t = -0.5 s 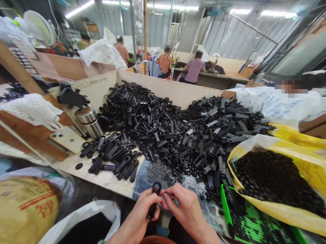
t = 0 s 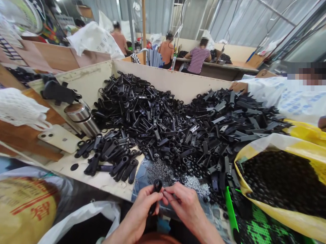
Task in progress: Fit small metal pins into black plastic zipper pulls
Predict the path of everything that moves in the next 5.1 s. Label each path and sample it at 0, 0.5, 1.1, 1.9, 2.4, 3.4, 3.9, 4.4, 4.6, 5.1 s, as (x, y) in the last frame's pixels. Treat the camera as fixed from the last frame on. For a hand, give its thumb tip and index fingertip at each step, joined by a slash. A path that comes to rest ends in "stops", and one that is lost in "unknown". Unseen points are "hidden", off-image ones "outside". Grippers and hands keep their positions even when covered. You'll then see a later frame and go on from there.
black ring-ended plastic pull: (155, 195) (161, 197) (161, 195) (154, 198) (154, 195) (156, 194) (153, 195) (159, 190) (162, 188) (153, 185)
thin metal pin: (165, 192) (170, 189) (167, 192) (162, 195) (160, 196) (161, 197) (186, 182) (209, 169) (210, 165) hidden
left hand: (164, 192)/(166, 193) (169, 204)/(170, 200) (167, 203)/(165, 193) (160, 197)/(161, 199) (159, 194)/(159, 194) (161, 194)/(159, 200) (162, 196)/(157, 193) unknown
right hand: (166, 190)/(165, 198) (172, 189)/(169, 190) (169, 194)/(166, 197) (167, 209)/(157, 199) (170, 204)/(160, 198) (171, 204)/(162, 195) (163, 206)/(161, 201) (217, 177)/(211, 173) (216, 167)/(213, 168) (160, 195)/(158, 182)

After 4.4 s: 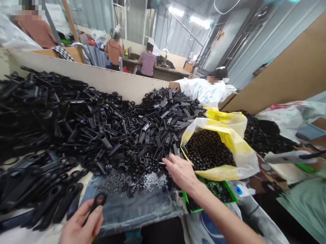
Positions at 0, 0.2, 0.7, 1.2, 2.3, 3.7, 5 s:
black ring-ended plastic pull: (110, 211) (111, 207) (101, 207) (106, 208) (121, 220) (16, 232) (16, 232)
thin metal pin: (161, 163) (163, 159) hidden hidden (126, 201) (116, 171) (120, 199)
flat black plastic lever piece: hidden hidden (104, 213) (106, 219) (114, 231) hidden hidden
right hand: (168, 167)/(164, 166) (168, 159)/(166, 160) (104, 219)/(103, 203) (105, 215)/(103, 215) (107, 231)/(112, 222) (118, 174)/(119, 179) (119, 199)/(118, 201)

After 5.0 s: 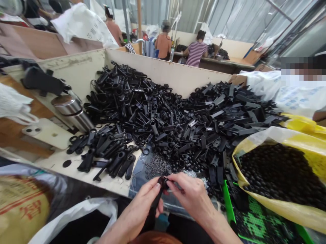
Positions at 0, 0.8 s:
black ring-ended plastic pull: (159, 190) (155, 198)
left hand: (162, 183)/(163, 179) (164, 196)/(167, 193)
right hand: (169, 180)/(166, 181) (165, 196)/(160, 195)

